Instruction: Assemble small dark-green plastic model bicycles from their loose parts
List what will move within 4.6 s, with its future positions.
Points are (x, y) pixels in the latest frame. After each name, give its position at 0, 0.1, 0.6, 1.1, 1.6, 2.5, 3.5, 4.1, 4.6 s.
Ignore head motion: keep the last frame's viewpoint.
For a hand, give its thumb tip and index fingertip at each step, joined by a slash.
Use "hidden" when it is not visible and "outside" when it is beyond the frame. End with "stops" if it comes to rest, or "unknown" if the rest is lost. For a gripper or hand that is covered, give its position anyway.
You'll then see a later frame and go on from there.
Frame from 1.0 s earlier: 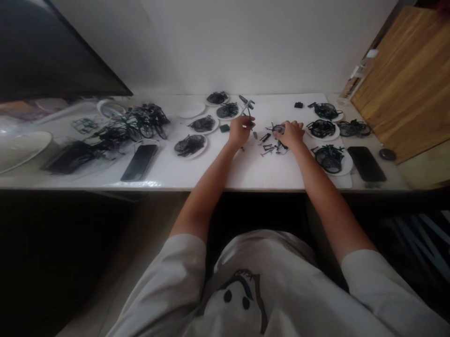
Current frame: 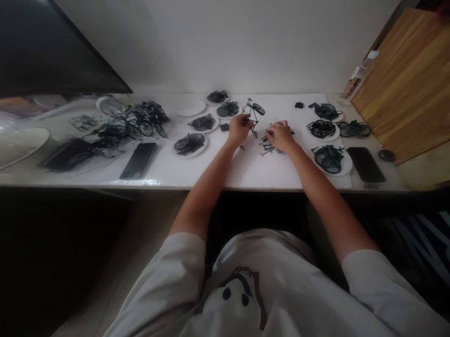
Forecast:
tiny dark bicycle part: hidden hidden (266, 134) (266, 130) (270, 126) (268, 123) (274, 119) stops
left hand: (251, 123)/(252, 118) (251, 123)/(251, 119) (250, 123)/(251, 127) (251, 125)/(255, 119) (247, 133)/(251, 124) (248, 133)/(252, 124) (259, 121)/(252, 114) stops
right hand: (266, 134)/(265, 134) (266, 134)/(265, 134) (264, 135)/(263, 134) (268, 131)/(265, 130) (270, 126)/(267, 125) (267, 124)/(268, 123) (270, 117)/(273, 116) (267, 119)/(269, 118) (267, 119)/(270, 118)

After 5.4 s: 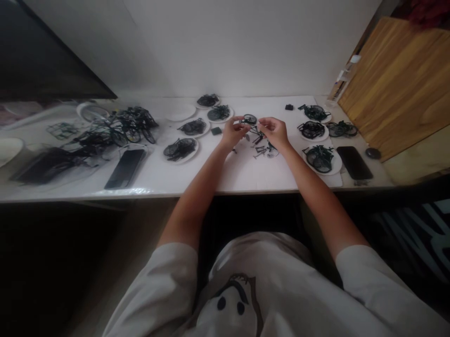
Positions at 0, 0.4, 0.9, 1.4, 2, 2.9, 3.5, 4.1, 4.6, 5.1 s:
tiny dark bicycle part: (257, 124) (256, 124) (256, 125) (255, 124) (254, 125) (247, 123) stops
right hand: (256, 123)/(258, 122) (255, 124)/(257, 122) (256, 123)/(257, 122) (256, 122)/(258, 121) (257, 120)/(260, 121) (287, 129)/(282, 129) (282, 138)/(279, 136) (283, 139)/(281, 137) (279, 140)/(278, 138) (284, 136)/(282, 134)

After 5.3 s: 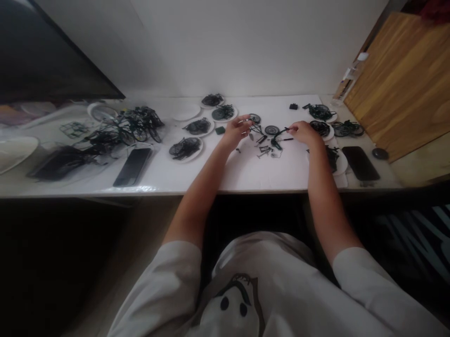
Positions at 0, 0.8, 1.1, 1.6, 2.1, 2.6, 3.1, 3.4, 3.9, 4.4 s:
thin dark rod-shaped part: (287, 129) (276, 119) (266, 121) (263, 123) (267, 124) (268, 127) stops
left hand: (253, 123)/(249, 118) (253, 124)/(250, 118) (254, 124)/(251, 118) (255, 125)/(252, 119) (256, 127)/(252, 120) (256, 130)/(253, 122) (255, 133)/(253, 125) (257, 135)/(256, 126) stops
right hand: (289, 132)/(287, 131) (269, 117)/(273, 119) (260, 120)/(264, 120) (262, 122)/(264, 122) (265, 125)/(263, 124) (262, 125)/(264, 127) (260, 124)/(264, 132) (260, 123)/(268, 134) (261, 127)/(269, 133) (261, 124)/(270, 137)

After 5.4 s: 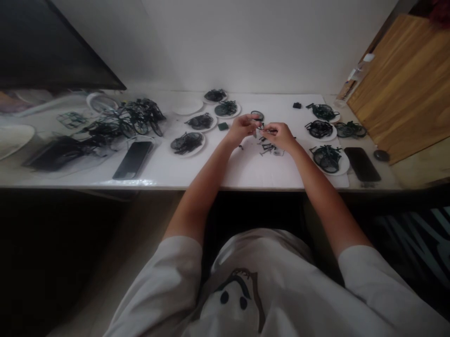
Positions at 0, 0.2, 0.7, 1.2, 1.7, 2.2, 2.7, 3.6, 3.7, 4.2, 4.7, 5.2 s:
thin dark rod-shaped part: (267, 130) (267, 129) (267, 127) (268, 127) (268, 126) hidden hidden hidden hidden hidden (269, 121) (270, 121)
left hand: (261, 125)/(258, 119) (261, 123)/(258, 119) (261, 125)/(259, 120) (266, 133)/(263, 126) (259, 123)/(254, 124) (255, 124)/(255, 123) (257, 125)/(256, 123) (258, 125)/(256, 125) (258, 125)/(256, 126) (258, 126)/(257, 126) (260, 130)/(261, 127) (262, 133)/(265, 129)

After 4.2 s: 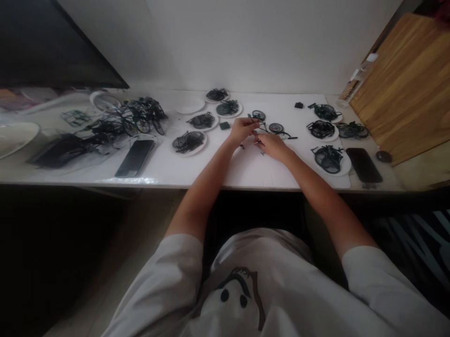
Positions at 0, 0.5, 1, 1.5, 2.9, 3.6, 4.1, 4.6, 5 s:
right hand: (256, 144)/(254, 143) (266, 122)/(266, 124) (268, 121)/(269, 124) stops

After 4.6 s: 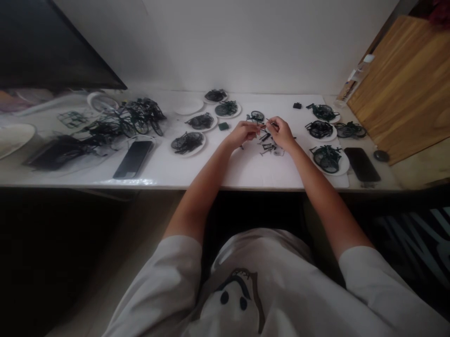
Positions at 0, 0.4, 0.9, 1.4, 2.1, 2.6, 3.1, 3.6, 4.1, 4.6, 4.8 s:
left hand: (261, 130)/(258, 134) (262, 130)/(257, 134) (261, 131)/(258, 133) (260, 130)/(262, 131) (263, 130)/(263, 129) (262, 125)/(260, 122) stops

